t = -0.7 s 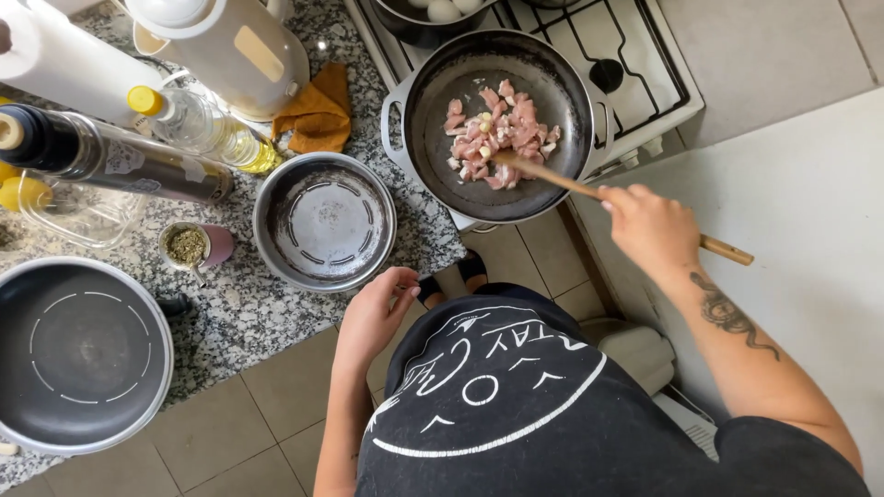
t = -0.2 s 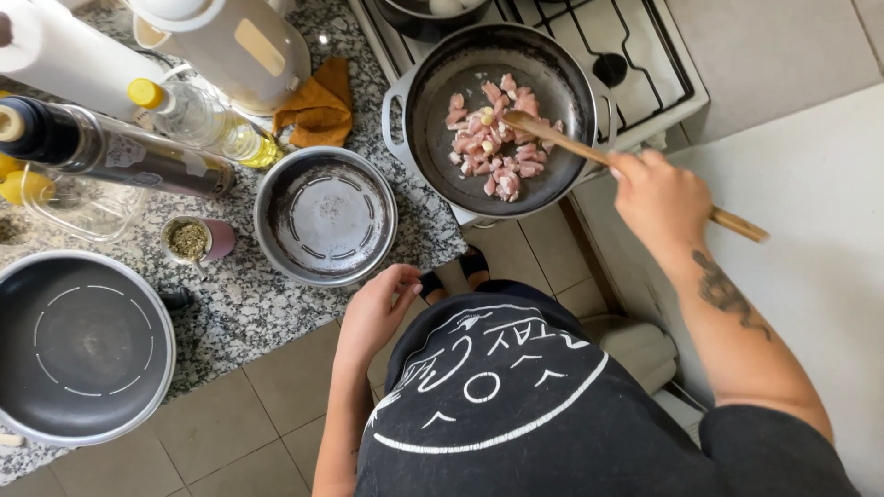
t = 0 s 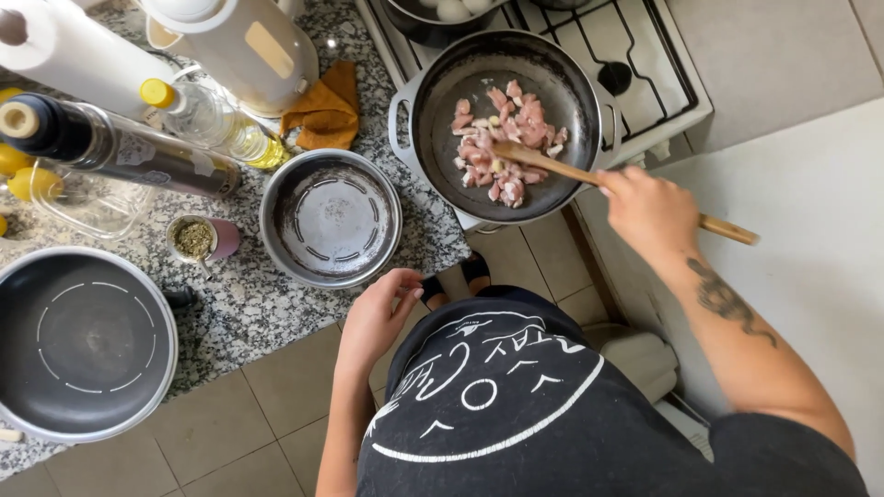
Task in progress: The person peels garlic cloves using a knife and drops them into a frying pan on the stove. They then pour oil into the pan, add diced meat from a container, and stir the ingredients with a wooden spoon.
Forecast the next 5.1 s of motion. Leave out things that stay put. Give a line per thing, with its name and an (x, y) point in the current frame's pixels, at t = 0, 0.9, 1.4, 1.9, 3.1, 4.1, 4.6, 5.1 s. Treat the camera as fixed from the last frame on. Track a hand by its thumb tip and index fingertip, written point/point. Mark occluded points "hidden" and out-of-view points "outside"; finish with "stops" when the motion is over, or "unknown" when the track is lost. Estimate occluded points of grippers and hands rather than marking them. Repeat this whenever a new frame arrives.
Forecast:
wooden spoon: (624, 192) (619, 186) (672, 192) (720, 136) (653, 109) (561, 76) (561, 76) hidden
left hand: (419, 293)/(420, 283) (421, 298)/(420, 285) (431, 294)/(433, 284) (455, 287)/(454, 279) (480, 295)/(472, 285) (431, 334)/(428, 326) (430, 494)/(451, 495) outside
right hand: (613, 185)/(601, 177) (607, 187)/(597, 182) (658, 178)/(648, 172) (693, 132)/(685, 126) (667, 128)/(672, 116) (605, 101)/(614, 82) (300, 420)/(301, 420) outside

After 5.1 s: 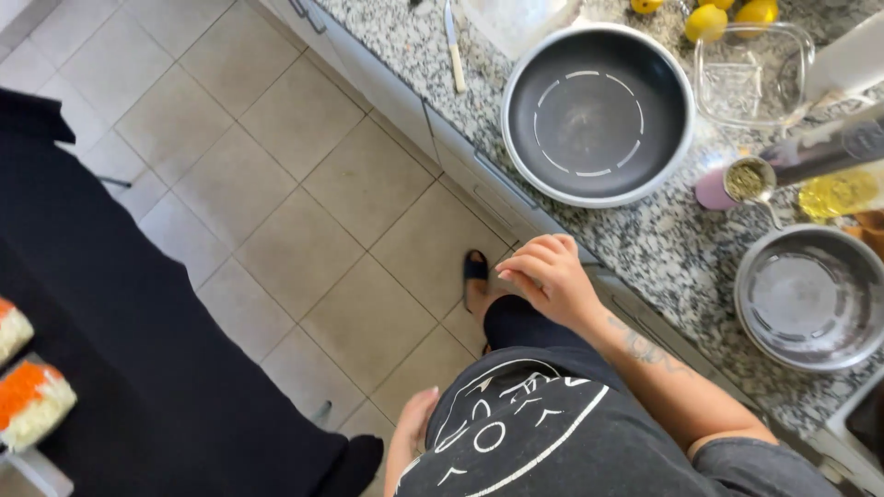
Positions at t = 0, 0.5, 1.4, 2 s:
left hand: (435, 392)/(430, 387) (410, 61)/(408, 66) outside (661, 320)/(722, 326)
right hand: (499, 269)/(503, 270) (430, 58)/(434, 66) (557, 118)/(555, 123) (613, 319)/(678, 319)

